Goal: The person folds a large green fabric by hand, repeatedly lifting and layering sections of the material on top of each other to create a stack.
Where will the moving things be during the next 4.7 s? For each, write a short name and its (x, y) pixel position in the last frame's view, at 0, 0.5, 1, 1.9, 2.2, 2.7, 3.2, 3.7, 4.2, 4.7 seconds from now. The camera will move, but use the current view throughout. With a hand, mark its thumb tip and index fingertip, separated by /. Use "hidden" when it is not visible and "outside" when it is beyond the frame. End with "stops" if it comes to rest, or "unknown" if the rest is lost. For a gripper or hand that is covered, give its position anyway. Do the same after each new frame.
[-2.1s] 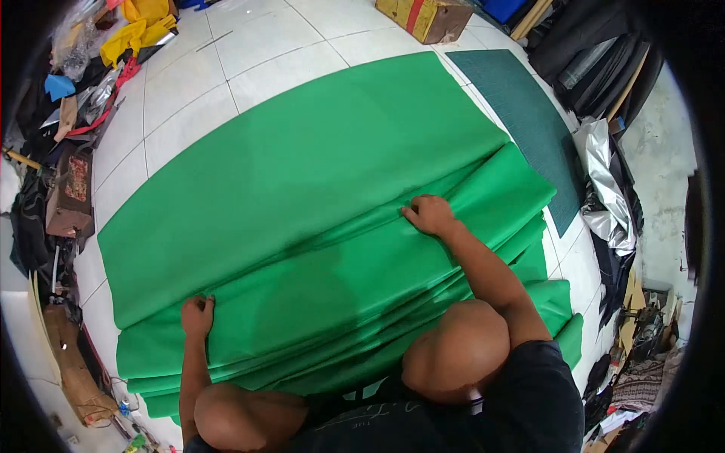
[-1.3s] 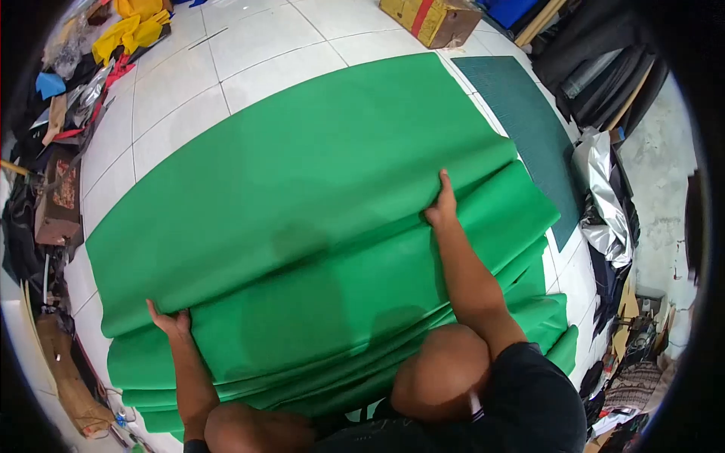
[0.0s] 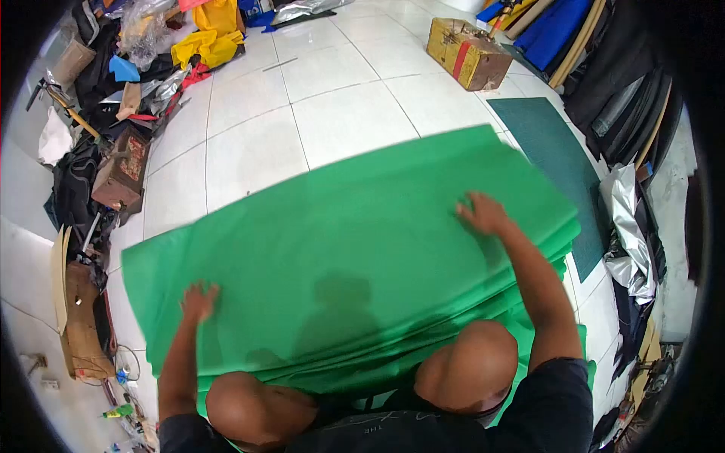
large green fabric sheet: (351, 266) (384, 264) (364, 271) (340, 269) (336, 272) (389, 273) (390, 278) (334, 287) (300, 295) (315, 299)
left hand: (216, 289)/(199, 281) (212, 353)/(199, 362) (194, 327)/(200, 331) (196, 265)/(188, 258) (227, 348)/(206, 343) (222, 357)/(201, 354) (225, 359)/(204, 350) (245, 375)/(226, 351) (200, 330)/(218, 331) (182, 336)/(186, 339)
right hand: (461, 209)/(471, 196) (497, 245)/(512, 246) (500, 223)/(497, 228) (459, 183)/(464, 175) (477, 265)/(488, 254) (495, 252)/(499, 263) (502, 253)/(521, 259) (493, 243)/(487, 245) (497, 196)/(489, 196) (511, 223)/(505, 221)

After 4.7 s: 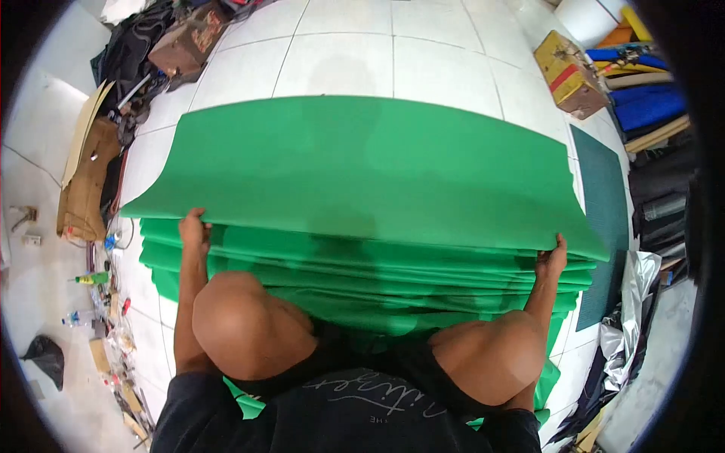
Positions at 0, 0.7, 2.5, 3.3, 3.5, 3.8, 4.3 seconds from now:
large green fabric sheet: (368, 215) (390, 197) (408, 221) (431, 232) (401, 230) (419, 233) (414, 196)
left hand: (199, 209)/(202, 213) (233, 92)/(227, 81) (245, 156)/(242, 156) (219, 230)/(210, 235) (205, 218)/(205, 225) (141, 180)/(148, 182) (215, 90)/(216, 88)
right hand: (559, 235)/(554, 231) (581, 136)/(573, 135) (550, 192)/(551, 194) (538, 271)/(536, 281) (552, 265)/(545, 264) (613, 247)/(610, 251) (587, 145)/(579, 148)

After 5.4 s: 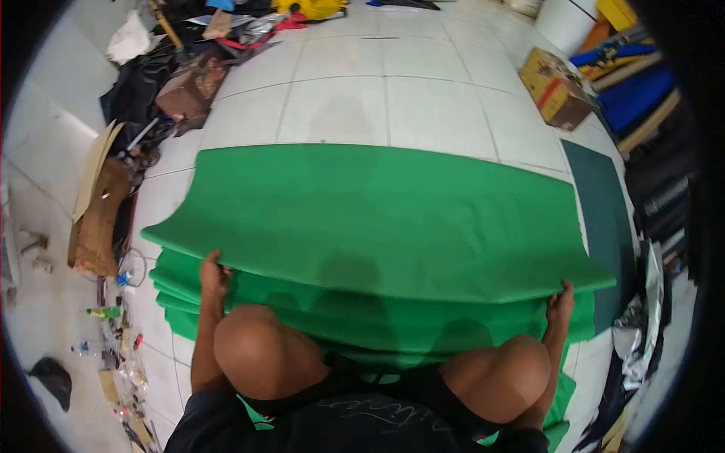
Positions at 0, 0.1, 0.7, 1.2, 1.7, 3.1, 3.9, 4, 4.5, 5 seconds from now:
large green fabric sheet: (374, 260) (385, 261) (405, 249) (418, 255) (439, 265) (390, 251) (404, 266) (406, 272) (413, 211) (419, 262)
left hand: (218, 252)/(221, 253) (200, 239)/(200, 239) (240, 166)/(240, 161) (229, 260)/(225, 272) (230, 247)/(230, 258) (259, 276)/(239, 263) (210, 256)/(210, 263) (185, 239)/(181, 246) (190, 94)/(193, 102) (235, 283)/(220, 278)
right hand: (568, 281)/(563, 283) (590, 270)/(587, 271) (572, 182)/(569, 183) (539, 285)/(539, 296) (535, 281)/(535, 291) (531, 284)/(539, 284) (560, 261)/(555, 264) (584, 248)/(579, 249) (600, 125)/(591, 127) (536, 298)/(546, 306)

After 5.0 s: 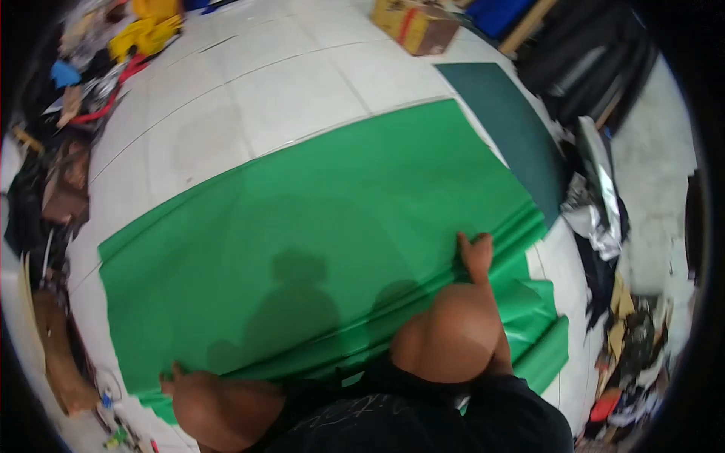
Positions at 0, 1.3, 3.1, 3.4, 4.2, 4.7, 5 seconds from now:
large green fabric sheet: (323, 260) (269, 256) (264, 251) (271, 259) (319, 298) (317, 243) (310, 235)
left hand: (182, 359)/(169, 360) (96, 252)/(90, 241) (106, 237)/(104, 230) (184, 336)/(167, 335) (63, 345)/(64, 339) (171, 289)/(155, 282) (177, 332)/(166, 334)
right hand: (465, 235)/(480, 237) (430, 107)/(425, 103) (462, 94)/(451, 88) (449, 224)/(459, 223) (556, 144)/(546, 145) (419, 169)/(425, 162) (453, 217)/(465, 218)

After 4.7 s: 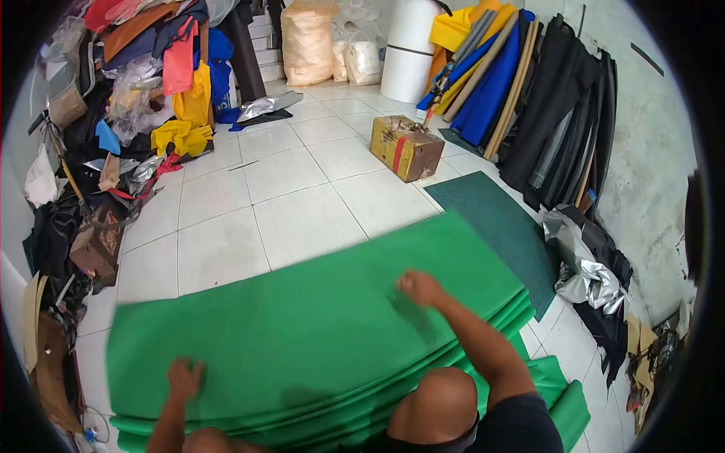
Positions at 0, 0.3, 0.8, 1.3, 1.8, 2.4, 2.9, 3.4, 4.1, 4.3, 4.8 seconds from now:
large green fabric sheet: (323, 340) (318, 337) (319, 354) (299, 291) (334, 355) (345, 358) (320, 289) (346, 351) (387, 351) (365, 345) (321, 301)
left hand: (195, 360)/(180, 353) (189, 400)/(176, 400) (160, 379)/(162, 385) (49, 246)/(55, 247) (200, 407)/(183, 401) (172, 406)/(174, 409) (33, 268)/(37, 258) (208, 406)/(186, 397) (168, 403)/(174, 405) (109, 364)/(114, 365) (109, 267)/(114, 260)
right hand: (403, 281)/(409, 275) (440, 318)/(452, 317) (441, 294)/(436, 300) (466, 134)/(456, 136) (430, 325)/(441, 321) (456, 313)/(454, 322) (497, 129)/(489, 131) (429, 326)/(437, 318) (458, 313)/(452, 319) (473, 264)/(466, 267) (397, 184)/(399, 181)

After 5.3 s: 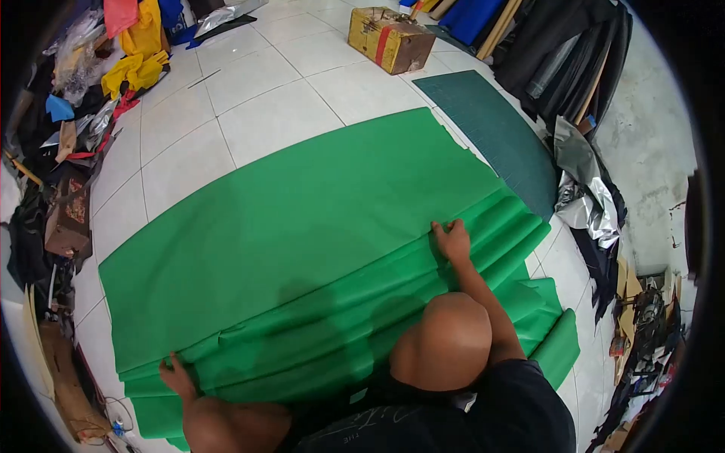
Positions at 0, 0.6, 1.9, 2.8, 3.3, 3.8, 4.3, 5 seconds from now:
large green fabric sheet: (323, 272) (330, 282) (319, 279) (261, 262) (303, 289) (321, 286) (248, 243) (332, 279)
left hand: (173, 354)/(167, 357) (98, 342)/(103, 345) (180, 391)/(185, 395) (78, 258)/(85, 260) (180, 384)/(171, 395) (156, 381)/(166, 389) unknown
right hand: (435, 226)/(448, 227) (466, 155)/(461, 161) (450, 234)/(455, 243) (416, 83)/(416, 78) (459, 231)/(478, 229) (462, 213)/(456, 224) (541, 8)/(527, 9) (453, 240)/(471, 242)

